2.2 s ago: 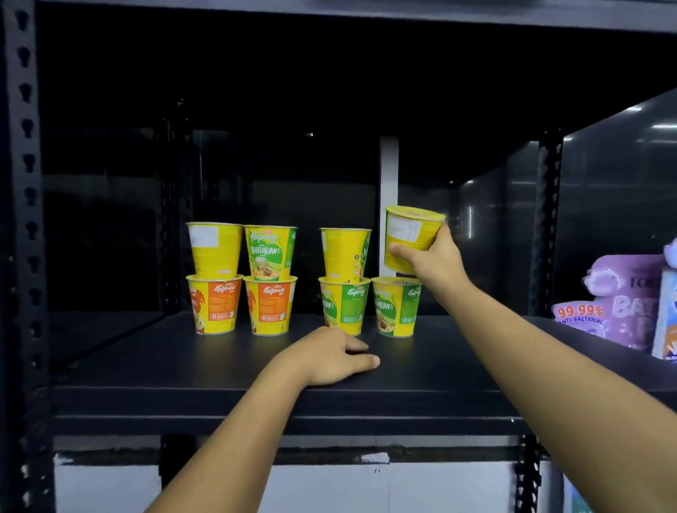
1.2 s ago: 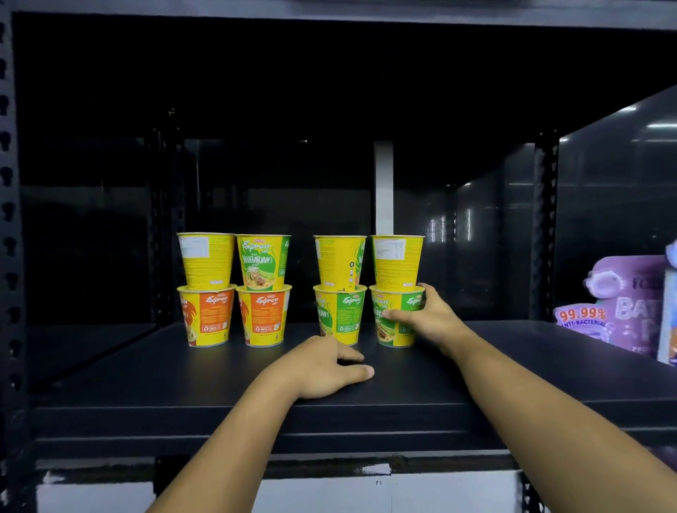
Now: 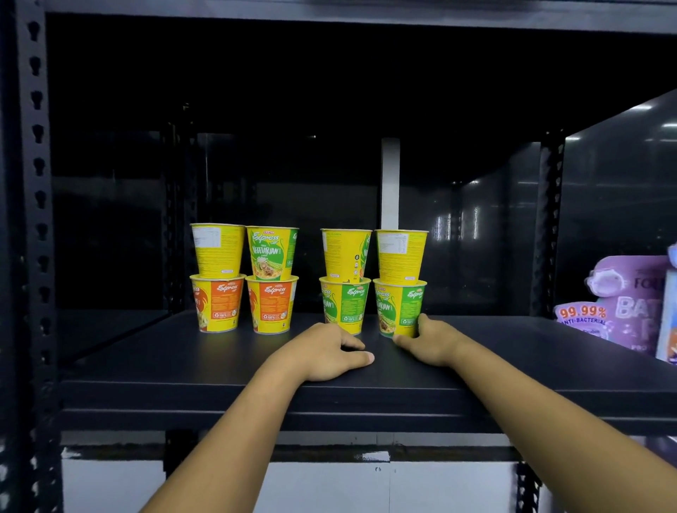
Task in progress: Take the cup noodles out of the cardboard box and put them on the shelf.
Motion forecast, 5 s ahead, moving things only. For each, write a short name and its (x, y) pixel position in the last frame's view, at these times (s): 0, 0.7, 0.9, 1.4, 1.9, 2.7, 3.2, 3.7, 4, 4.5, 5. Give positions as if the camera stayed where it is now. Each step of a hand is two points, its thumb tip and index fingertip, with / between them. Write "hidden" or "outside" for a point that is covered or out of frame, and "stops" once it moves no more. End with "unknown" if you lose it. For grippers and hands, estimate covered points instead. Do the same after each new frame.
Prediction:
left hand: (373, 354)/(365, 343) (370, 355)/(366, 358) (376, 364)/(371, 371) outside unknown
right hand: (394, 336)/(411, 324) (411, 362)/(407, 365) (417, 376)/(413, 382) outside unknown

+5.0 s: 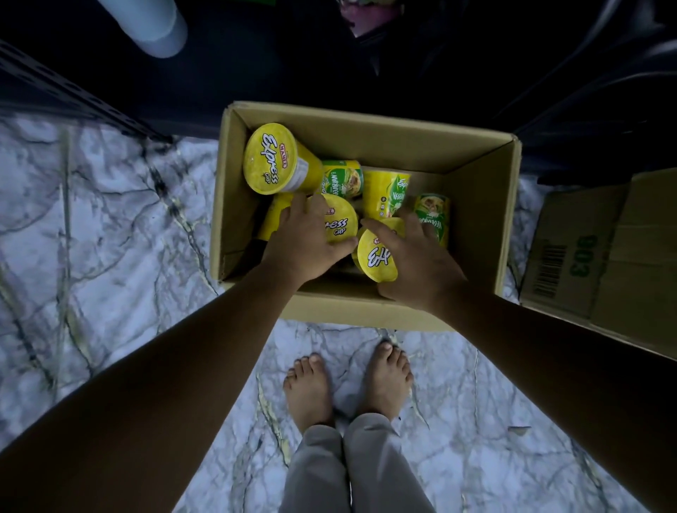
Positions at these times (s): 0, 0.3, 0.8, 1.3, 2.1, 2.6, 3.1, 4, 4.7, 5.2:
yellow Express noodle cup: (334, 220) (337, 229) (328, 278) hidden hidden hidden hidden hidden hidden hidden
yellow Express noodle cup: (382, 250) (388, 252) (620, 306) hidden hidden hidden hidden hidden hidden hidden
left hand: (356, 242)/(325, 209) (348, 268)/(327, 209) (361, 334)/(266, 145) unknown
right hand: (383, 288)/(367, 217) (385, 294)/(374, 217) (552, 371)/outside unknown

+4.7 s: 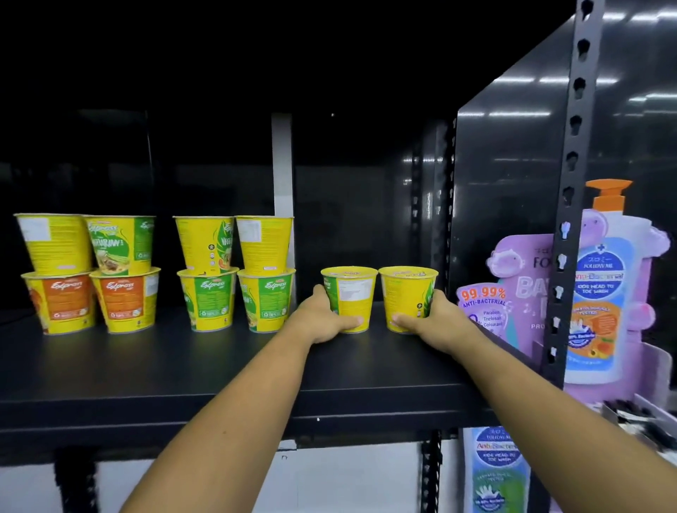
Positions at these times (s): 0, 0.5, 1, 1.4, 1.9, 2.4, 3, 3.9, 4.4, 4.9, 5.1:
left hand: (362, 322)/(331, 296) (360, 319)/(330, 295) (360, 317)/(332, 294) (361, 317)/(332, 294) (361, 317)/(336, 298) (357, 327)/(329, 335) (311, 353)/(305, 341) (182, 322)/(171, 313) (212, 303)/(197, 283) (216, 306)/(205, 286) (213, 306)/(204, 286)
right hand: (395, 319)/(421, 299) (391, 320)/(423, 313) (394, 317)/(427, 315) (396, 316)/(431, 309) (396, 314)/(430, 310) (408, 317)/(430, 322) (346, 357)/(344, 340) (243, 332)/(280, 315) (248, 315)/(287, 294) (260, 311)/(291, 295) (262, 311)/(292, 294)

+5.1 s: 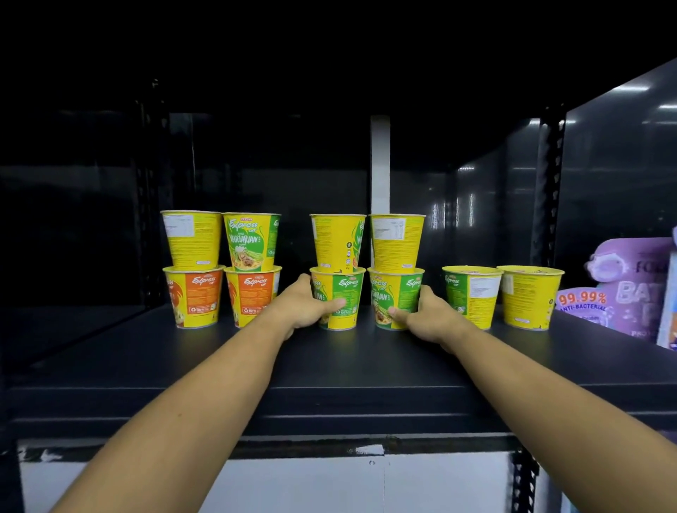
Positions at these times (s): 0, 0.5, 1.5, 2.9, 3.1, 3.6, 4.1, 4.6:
left hand: (344, 303)/(323, 284) (332, 323)/(309, 301) (286, 353)/(278, 350) (350, 307)/(314, 285) (345, 331)/(320, 306) (356, 377)/(343, 358) outside outside
right hand: (389, 310)/(409, 293) (384, 314)/(414, 321) (312, 357)/(323, 341) (388, 305)/(407, 300) (393, 321)/(413, 327) (384, 382)/(372, 356) outside outside

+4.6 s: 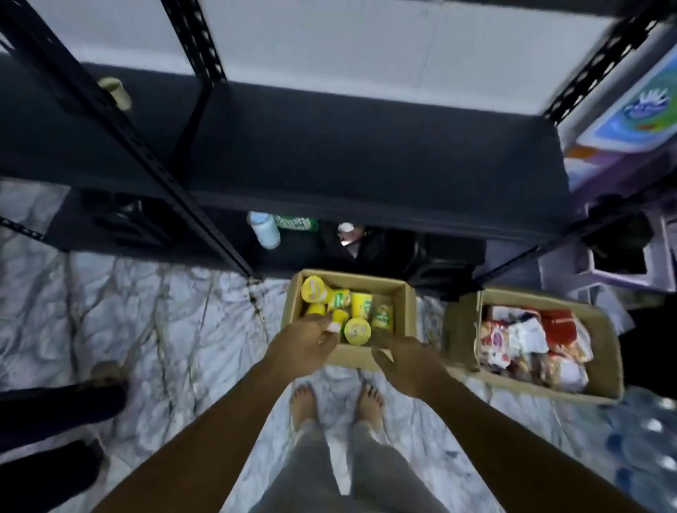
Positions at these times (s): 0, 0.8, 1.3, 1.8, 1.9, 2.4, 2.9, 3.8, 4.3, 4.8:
yellow Express noodle cup: (338, 319) (338, 319) (338, 319) (336, 319) (335, 319) (333, 319) (337, 320) (323, 316) (298, 273) (95, 49)
yellow Express noodle cup: (382, 316) (382, 316) (382, 316) (377, 315) (378, 315) (377, 316) (376, 315) (368, 319) (360, 281) (295, 93)
right hand: (374, 346)/(373, 335) (362, 338)/(364, 330) (358, 332)/(357, 324) (373, 328)/(372, 319) (375, 333)/(375, 318) (386, 319)/(388, 311) (375, 333)/(369, 303) (362, 335)/(380, 306) (346, 300)/(390, 253) (255, 115)/outside

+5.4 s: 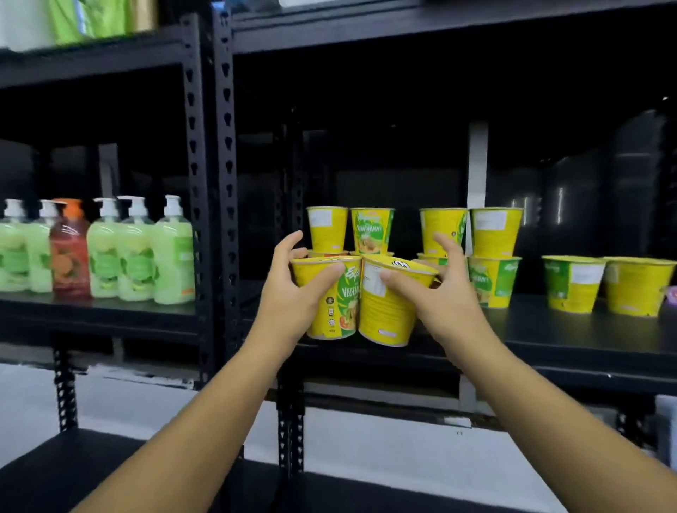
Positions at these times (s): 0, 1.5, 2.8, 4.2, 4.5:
yellow Express noodle cup: (329, 295) (312, 277) stops
yellow Express noodle cup: (394, 299) (369, 286) stops
left hand: (340, 265)/(302, 229) (320, 289)/(304, 279) (309, 304)/(300, 319) (342, 310)/(340, 295) (342, 313)/(344, 315)
right hand: (383, 270)/(434, 228) (356, 306)/(384, 272) (355, 296)/(385, 298) (355, 298)/(384, 300) (356, 300)/(383, 304)

